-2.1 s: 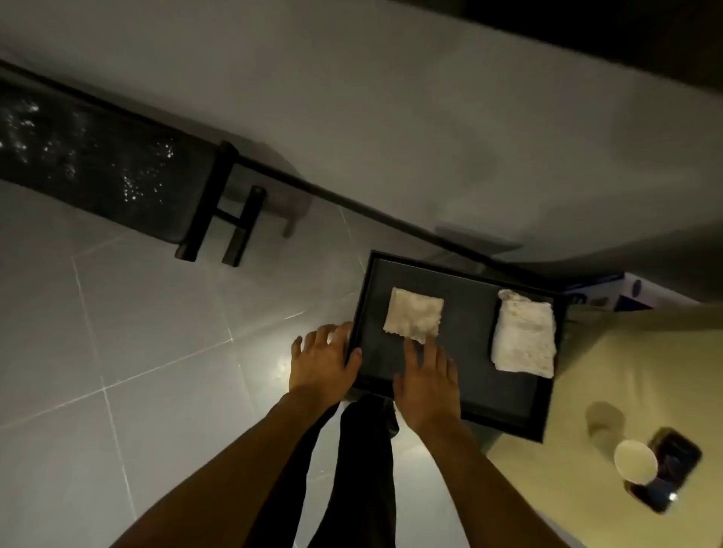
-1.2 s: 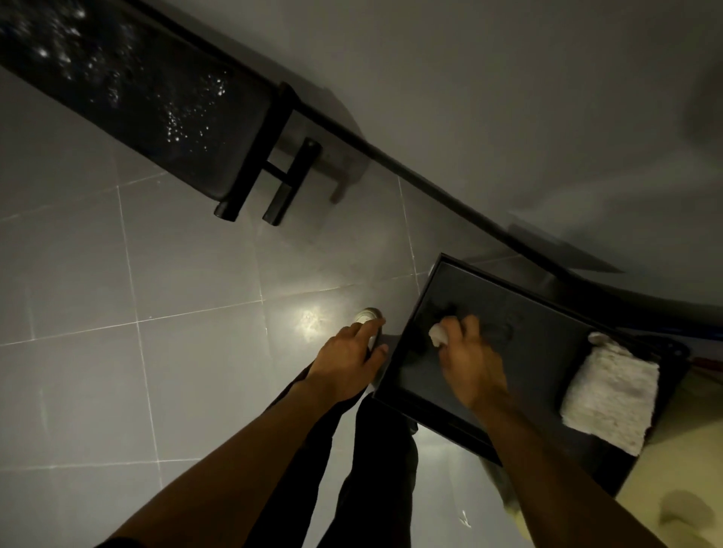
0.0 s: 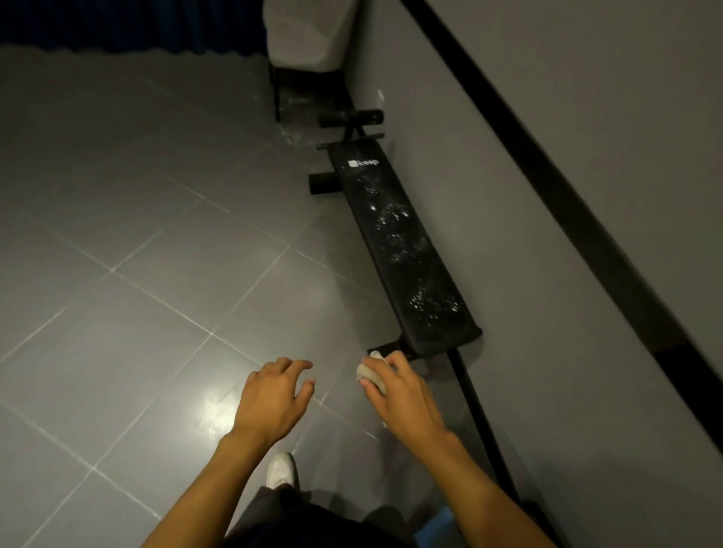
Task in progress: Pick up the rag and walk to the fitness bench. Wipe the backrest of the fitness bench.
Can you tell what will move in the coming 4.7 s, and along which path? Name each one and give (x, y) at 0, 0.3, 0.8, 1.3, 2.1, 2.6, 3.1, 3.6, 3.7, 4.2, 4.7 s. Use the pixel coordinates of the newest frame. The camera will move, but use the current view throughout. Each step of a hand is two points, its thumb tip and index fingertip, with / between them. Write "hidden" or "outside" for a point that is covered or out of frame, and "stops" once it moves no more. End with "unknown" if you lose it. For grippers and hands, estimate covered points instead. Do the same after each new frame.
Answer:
small beige rag: (372, 373) (327, 294) (339, 159) (320, 103) (342, 91) (347, 116) (342, 121) (337, 119) (347, 118) (348, 118) (341, 116)
left hand: (313, 374)/(310, 361) (280, 300)/(277, 297) (305, 158)/(304, 168) (293, 111)/(293, 115) (324, 101)/(331, 96) (333, 122)/(345, 112) (331, 121)/(342, 108) (331, 122)/(342, 110) (331, 122)/(341, 109) (327, 120)/(339, 110) (323, 120)/(334, 114)
right hand: (362, 383)/(363, 366) (320, 302)/(322, 288) (334, 161)/(339, 156) (317, 103)/(321, 107) (339, 92)/(347, 95) (346, 115)/(351, 117) (339, 120)/(341, 115) (334, 117)/(335, 113) (343, 114)/(345, 111) (343, 113)/(346, 111) (336, 112)/(337, 110)

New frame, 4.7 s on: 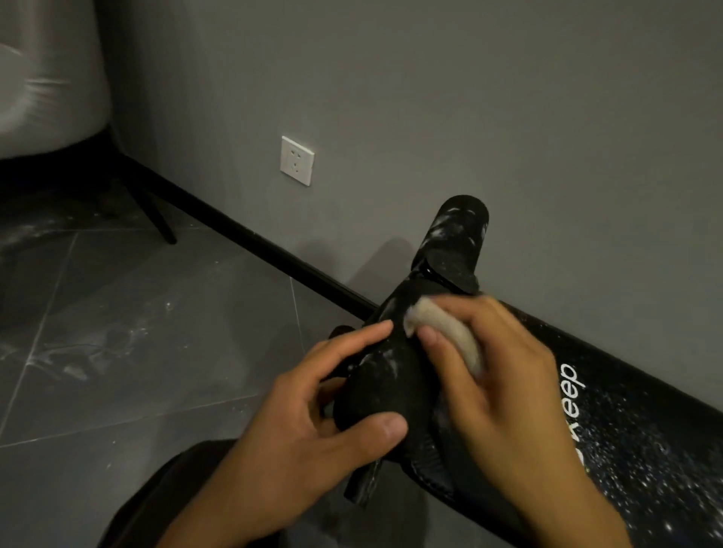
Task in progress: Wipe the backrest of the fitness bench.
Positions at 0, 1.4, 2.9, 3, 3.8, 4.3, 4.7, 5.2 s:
small beige rag: (445, 329) (436, 398) (444, 350) (464, 305) (446, 343) (453, 325) (454, 336) (454, 284)
left hand: (400, 437)/(391, 335) (390, 425)/(400, 319) (408, 440)/(410, 321) (401, 432)/(409, 321) (397, 425)/(407, 317) (403, 439)/(408, 317) (401, 436)/(404, 314) (412, 451)/(408, 313)
right hand: (423, 329)/(416, 312) (408, 394)/(397, 373) (416, 345)/(410, 330) (437, 305)/(434, 296) (419, 340)/(412, 332) (425, 331)/(418, 316) (427, 341)/(418, 325) (430, 289)/(427, 279)

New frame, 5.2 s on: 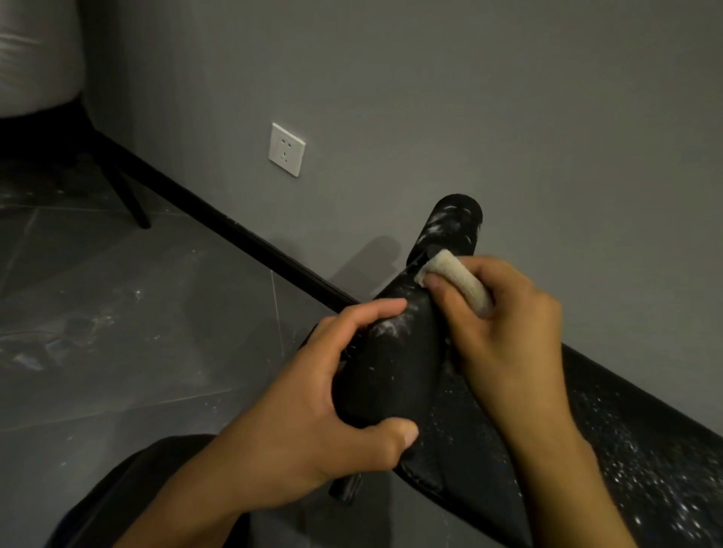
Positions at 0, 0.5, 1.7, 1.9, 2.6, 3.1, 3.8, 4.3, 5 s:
small beige rag: (456, 278) (463, 298) (438, 376) (450, 299) (451, 284) (426, 302) (404, 350) (421, 325) (394, 330)
left hand: (414, 445)/(411, 305) (416, 458)/(407, 308) (405, 447)/(396, 305) (384, 401)/(395, 310) (376, 401)/(395, 309) (387, 405)/(400, 307) (384, 408)/(398, 305) (403, 436)/(397, 304) (378, 413)/(395, 311)
right hand: (431, 282)/(430, 272) (438, 304)/(432, 290) (398, 382)/(390, 365) (426, 305)/(418, 287) (416, 301)/(437, 287) (421, 308)/(410, 284) (402, 369)/(397, 336) (424, 331)/(412, 303) (410, 327)/(398, 313)

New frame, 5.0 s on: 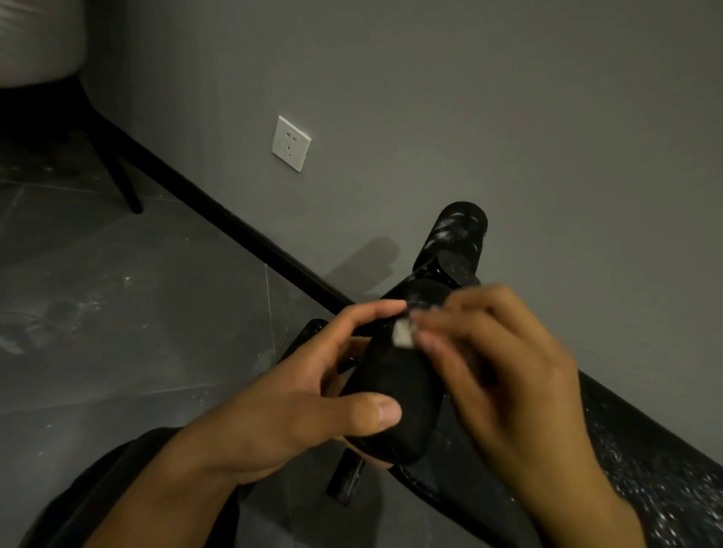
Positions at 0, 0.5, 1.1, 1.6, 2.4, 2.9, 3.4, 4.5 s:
small beige rag: (408, 333) (436, 335) (459, 294) (456, 297) (450, 455) (446, 397) (455, 404) (413, 340)
left hand: (391, 416)/(408, 314) (414, 439)/(413, 309) (420, 457)/(415, 308) (423, 445)/(420, 307) (402, 440)/(413, 309) (411, 430)/(416, 312) (398, 427)/(411, 312) (415, 443)/(416, 317)
right hand: (424, 332)/(412, 317) (445, 333)/(434, 317) (451, 290)/(445, 274) (443, 292)/(437, 277) (430, 444)/(427, 422) (424, 386)/(411, 369) (425, 387)/(425, 371) (428, 338)/(412, 335)

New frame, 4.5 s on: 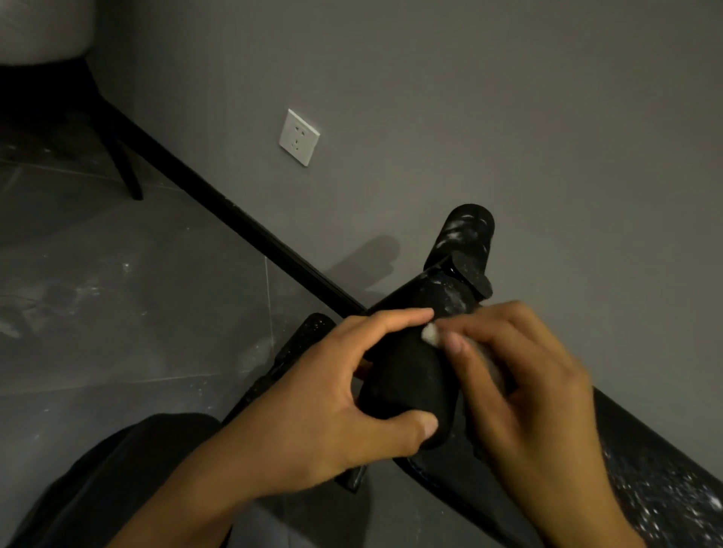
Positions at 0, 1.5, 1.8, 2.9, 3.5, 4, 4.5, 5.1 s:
small beige rag: (436, 336) (423, 286) (444, 272) (462, 284) (480, 355) (475, 275) (489, 296) (458, 275)
left hand: (437, 432)/(439, 313) (410, 387)/(422, 306) (430, 408)/(427, 300) (439, 430)/(435, 312) (438, 433)/(443, 314) (482, 370)/(485, 296) (468, 386)/(474, 301) (463, 382)/(469, 298)
right hand: (450, 334)/(434, 330) (432, 283)/(420, 283) (451, 270)/(446, 260) (473, 288)/(461, 279) (464, 345)/(462, 328) (486, 275)/(471, 266) (483, 295)/(472, 278) (468, 285)/(461, 271)

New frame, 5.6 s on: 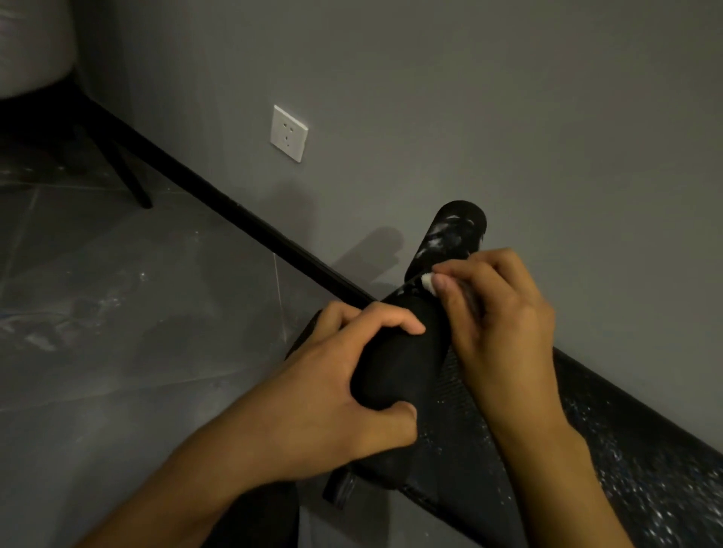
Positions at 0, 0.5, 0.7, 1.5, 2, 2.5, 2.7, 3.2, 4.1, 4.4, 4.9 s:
small beige rag: (433, 282) (467, 274) (482, 294) (495, 286) (498, 285) (499, 268) (498, 221) (477, 209) (485, 240) (490, 252) (490, 262)
left hand: (423, 416)/(434, 329) (471, 345)/(460, 264) (456, 343)/(466, 260) (483, 260)/(496, 194) (451, 271)/(487, 208) (442, 257)/(474, 206) (443, 260)/(474, 207) (440, 268)/(471, 206) (445, 272)/(477, 205) (455, 274)/(482, 204) (454, 273)/(483, 208)
right hand: (444, 278)/(440, 267) (464, 269)/(465, 267) (473, 289)/(472, 285) (478, 270)/(479, 255) (478, 268)/(474, 263) (483, 251)/(480, 245) (487, 212)/(486, 205) (478, 209)/(474, 205) (475, 234)/(467, 233) (477, 236)/(469, 233) (498, 210)/(488, 203)

